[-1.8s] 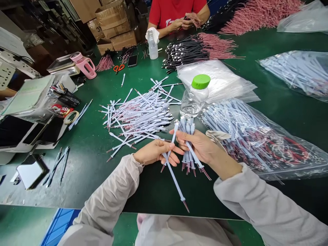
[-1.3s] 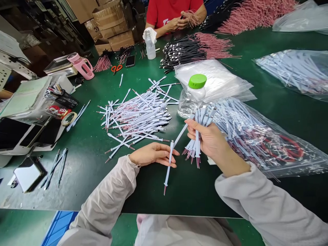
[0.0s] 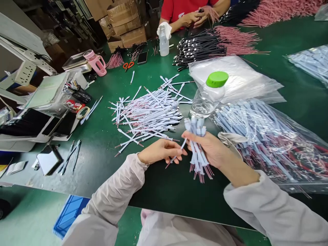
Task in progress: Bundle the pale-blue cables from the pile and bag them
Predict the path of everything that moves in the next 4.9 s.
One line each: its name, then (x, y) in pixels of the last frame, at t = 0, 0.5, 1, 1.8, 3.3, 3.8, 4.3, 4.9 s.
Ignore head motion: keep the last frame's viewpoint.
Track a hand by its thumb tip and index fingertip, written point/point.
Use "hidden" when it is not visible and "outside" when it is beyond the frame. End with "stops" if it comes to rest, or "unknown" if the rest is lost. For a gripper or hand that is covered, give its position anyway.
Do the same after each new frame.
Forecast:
bundle of pale-blue cables: (197, 146) (201, 139) (199, 143) (221, 132) (203, 147) (210, 143) (220, 133) (219, 133)
left hand: (184, 153)/(185, 156) (155, 121)/(154, 116) (167, 127)/(162, 134) (169, 145)/(167, 147) (182, 139)/(185, 155) (190, 157)/(190, 159) (189, 157)/(188, 163) (184, 151)/(185, 150)
right hand: (186, 132)/(187, 137) (192, 124)/(191, 129) (193, 124)/(187, 124) (210, 118)/(215, 124) (187, 133)/(195, 145) (195, 128)/(194, 131) (206, 120)/(212, 127) (204, 119)/(209, 122)

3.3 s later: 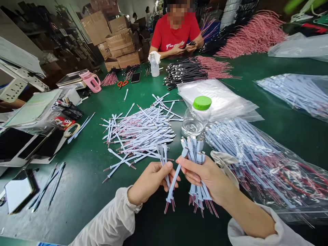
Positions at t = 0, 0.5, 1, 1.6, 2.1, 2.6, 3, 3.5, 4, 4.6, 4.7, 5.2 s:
bundle of pale-blue cables: (196, 172) (202, 168) (211, 156) (210, 156) (191, 178) (189, 170) (194, 168) (217, 165) (193, 170) (195, 166) (193, 168) (197, 167)
left hand: (174, 162)/(179, 180) (183, 184)/(184, 186) (184, 184)/(183, 190) (177, 175)/(179, 173) (178, 178)/(182, 181) (182, 182)/(189, 187) (162, 157)/(163, 161) (143, 137)/(141, 137) (171, 158)/(170, 158) (179, 173)/(174, 173) (179, 174)/(175, 174) (181, 181)/(185, 181)
right hand: (178, 156)/(188, 170) (186, 151)/(186, 154) (196, 143)/(202, 149) (195, 141)/(200, 144) (173, 165)/(172, 167) (175, 156)/(173, 156) (183, 148)/(182, 152) (189, 157)/(187, 158) (179, 154)/(176, 152) (180, 154)/(187, 159) (178, 157)/(186, 162) (181, 153)/(192, 161)

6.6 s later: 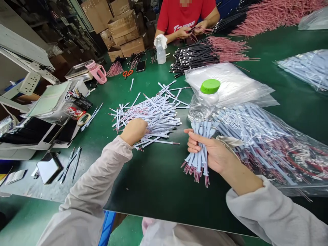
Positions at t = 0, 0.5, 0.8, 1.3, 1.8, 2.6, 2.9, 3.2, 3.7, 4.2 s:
bundle of pale-blue cables: (200, 149) (196, 150) (201, 143) (210, 137) (193, 154) (194, 152) (193, 153) (191, 154) (199, 148) (206, 143)
left hand: (147, 131)/(145, 130) (165, 138)/(166, 144) (174, 149)/(174, 155) (175, 151)/(173, 152) (178, 148)/(176, 148) (183, 157)/(180, 155) (181, 153)/(182, 152) (184, 159)/(188, 162) (180, 155)/(184, 160) (184, 159)/(187, 168)
right hand: (190, 134)/(186, 132) (190, 132)/(185, 129) (196, 131)/(195, 123) (206, 122)/(203, 125) (180, 142)/(184, 143) (183, 137)/(182, 137) (183, 138)/(184, 138) (181, 141)/(176, 138) (189, 132)/(192, 135) (196, 128)/(202, 129)

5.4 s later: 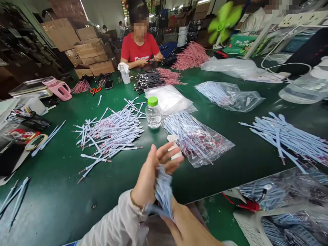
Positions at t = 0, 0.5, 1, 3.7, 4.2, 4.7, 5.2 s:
bundle of pale-blue cables: (163, 191) (198, 192) (233, 193) hidden hidden hidden hidden
bundle of pale-blue cables: hidden hidden hidden hidden (131, 137) (152, 141) (133, 141)
left hand: (149, 143)/(165, 141) (202, 157)/(209, 134) (183, 153)/(196, 151) (115, 139)/(118, 137) (108, 141)/(116, 136) (122, 150)/(121, 144) (124, 141)/(128, 139)

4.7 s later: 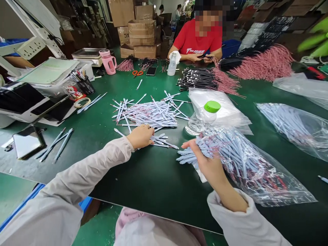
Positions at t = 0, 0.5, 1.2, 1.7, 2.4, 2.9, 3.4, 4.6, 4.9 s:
bundle of pale-blue cables: (200, 149) (171, 138) (201, 147) (199, 146) (186, 154) (174, 204) (166, 218) (167, 212) (167, 210)
white wiping cloth: (202, 175) (202, 175) (202, 175) (202, 175) (202, 175) (202, 175) (201, 161) (179, 218) (174, 219)
left hand: (153, 141)/(152, 134) (161, 134)/(164, 134) (157, 145)/(159, 146) (180, 154)/(184, 157) (192, 184)/(196, 176) (182, 242)/(189, 219) outside/(184, 233) (183, 245)/(183, 236) (183, 242)/(184, 237)
right hand: (191, 142)/(185, 147) (174, 143)/(169, 135) (194, 139)/(193, 142) (197, 130)/(197, 131) (183, 134)/(183, 136) (164, 180)/(163, 183) (199, 153)/(198, 143) (177, 209)/(175, 217) (173, 208)/(174, 215)

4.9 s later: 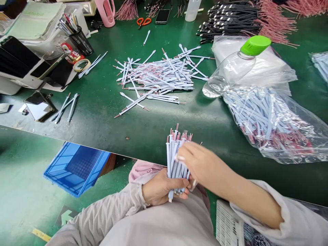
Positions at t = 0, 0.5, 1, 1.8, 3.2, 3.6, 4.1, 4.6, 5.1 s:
white wiping cloth: (186, 167) (275, 72) (257, 38) (248, 97) (181, 152) (202, 143) (186, 146) (179, 157) (183, 152)
clear bottle with green cap: (233, 68) (233, 68) (233, 68) (244, 71) (226, 77) stops
left hand: (193, 184)/(192, 181) (191, 183)/(195, 179) (191, 183)/(198, 178) (190, 188)/(196, 178) (190, 183)/(191, 180) (190, 182)/(195, 178) (186, 175)/(196, 178) (185, 172)/(189, 176) (185, 172)/(193, 178)
right hand: (183, 161)/(184, 166) (282, 46)/(287, 51) (258, 37)/(255, 35) (274, 56)/(256, 57) (182, 157)/(180, 164) (200, 139)/(197, 141) (190, 142)/(187, 144) (184, 156)/(180, 160) (189, 153)/(186, 156)

